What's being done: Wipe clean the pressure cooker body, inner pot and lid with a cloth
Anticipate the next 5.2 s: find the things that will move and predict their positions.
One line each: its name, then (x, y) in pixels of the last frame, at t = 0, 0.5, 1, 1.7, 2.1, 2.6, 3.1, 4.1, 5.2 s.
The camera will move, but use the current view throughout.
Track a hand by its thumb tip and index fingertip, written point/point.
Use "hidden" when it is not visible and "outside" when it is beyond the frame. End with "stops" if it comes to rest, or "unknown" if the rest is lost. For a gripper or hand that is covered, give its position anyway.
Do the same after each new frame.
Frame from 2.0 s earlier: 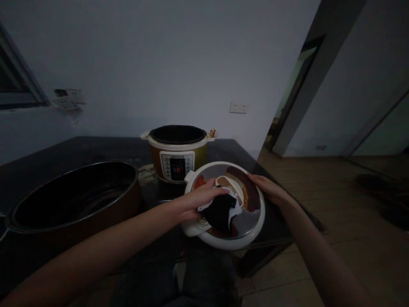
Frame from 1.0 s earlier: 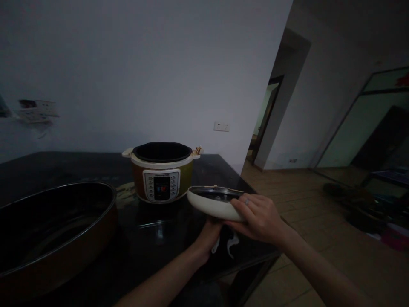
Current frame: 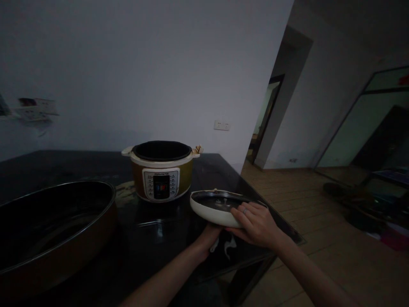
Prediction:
round white-rimmed pressure cooker lid: (227, 208) (225, 203) (230, 197) (229, 195) stops
black cloth with white edging: (223, 245) (212, 258) (194, 297) (178, 303) (178, 296) (179, 260) (180, 239) (171, 152) (168, 167)
left hand: (228, 219)/(230, 214) (223, 237)/(223, 228) (207, 266)/(211, 257) (180, 280)/(190, 262) (172, 279)/(182, 253) (174, 259)/(184, 238) (151, 220)/(158, 210) (128, 207)/(133, 203) (173, 206)/(179, 210)
right hand: (227, 228)/(230, 213) (229, 223)/(227, 217) (233, 217)/(232, 209) (240, 213)/(233, 202) (238, 235)/(233, 224) (178, 277)/(179, 244) (190, 230)/(188, 227) (178, 156)/(167, 147) (169, 168)/(168, 171)

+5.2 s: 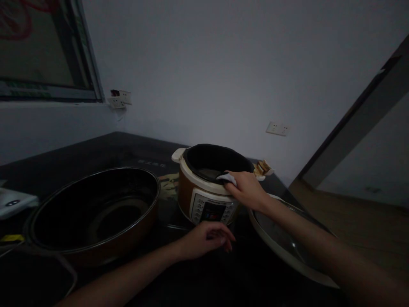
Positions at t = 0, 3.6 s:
left hand: (230, 240)/(234, 242) (219, 266)/(235, 244)
right hand: (227, 183)/(223, 185) (214, 197)/(220, 209)

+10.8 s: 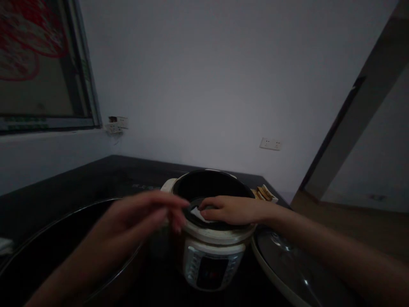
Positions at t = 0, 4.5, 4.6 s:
black cloth with white edging: (201, 216) (185, 198) (180, 207)
right hand: (199, 215)/(202, 224) (220, 217)/(221, 231) (221, 218)/(223, 232)

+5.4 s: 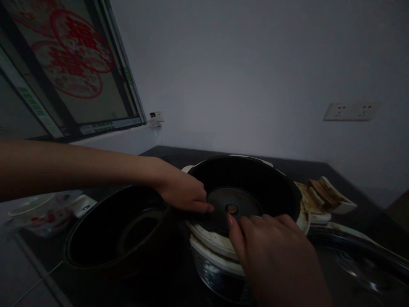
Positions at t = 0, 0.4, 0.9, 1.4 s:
black cloth with white edging: (204, 228) (211, 255) (185, 196) (183, 203)
right hand: (235, 219)/(240, 237) (244, 223)/(246, 237) (244, 222)/(244, 238) (247, 222)/(246, 240)

